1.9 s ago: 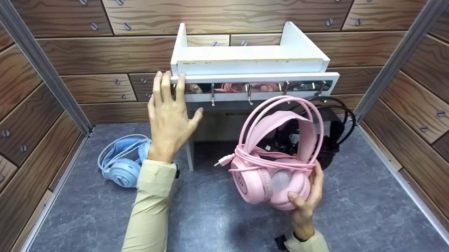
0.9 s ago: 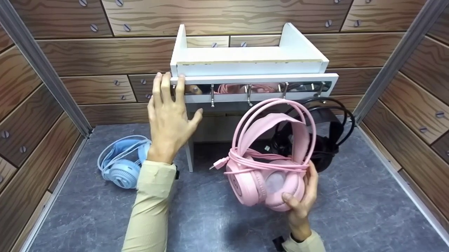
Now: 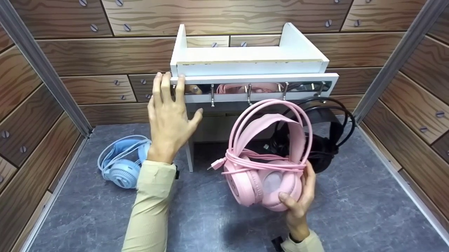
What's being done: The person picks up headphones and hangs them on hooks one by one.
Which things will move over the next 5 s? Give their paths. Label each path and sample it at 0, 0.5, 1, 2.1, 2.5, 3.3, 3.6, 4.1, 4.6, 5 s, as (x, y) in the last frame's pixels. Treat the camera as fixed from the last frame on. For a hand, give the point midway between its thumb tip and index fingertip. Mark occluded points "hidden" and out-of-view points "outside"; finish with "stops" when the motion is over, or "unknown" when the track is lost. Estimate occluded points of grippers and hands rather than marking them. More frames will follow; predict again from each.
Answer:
pink headphones: (267, 160) (265, 160) (263, 161) (256, 159) (253, 157) (248, 152) (247, 148) (245, 146) stops

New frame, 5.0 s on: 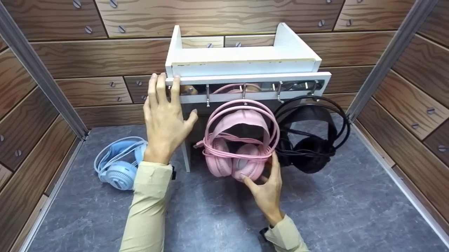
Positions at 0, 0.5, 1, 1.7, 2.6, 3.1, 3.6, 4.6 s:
left hand: (194, 98) (191, 109) (177, 162) (170, 178) stops
right hand: (262, 164) (265, 165) (297, 175) (333, 157) (338, 145) (340, 133) (338, 121) (333, 101)

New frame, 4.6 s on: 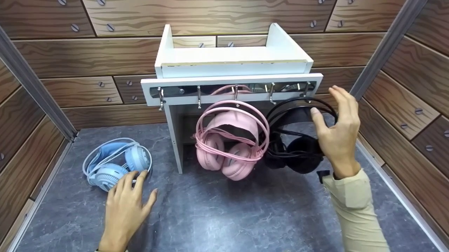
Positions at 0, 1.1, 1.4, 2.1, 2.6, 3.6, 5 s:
left hand: (160, 181) (158, 183) (156, 183) (154, 183) (154, 184) (152, 180) (141, 182)
right hand: (324, 103) (318, 86) (320, 83) (310, 82) (299, 81) stops

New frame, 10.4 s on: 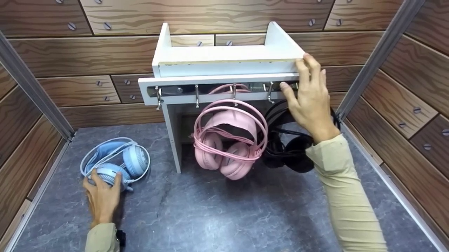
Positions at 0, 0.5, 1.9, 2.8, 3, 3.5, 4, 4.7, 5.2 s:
light blue headphones: (116, 162) (115, 163) (116, 163) (115, 161) (114, 161) (109, 158) (103, 152) stops

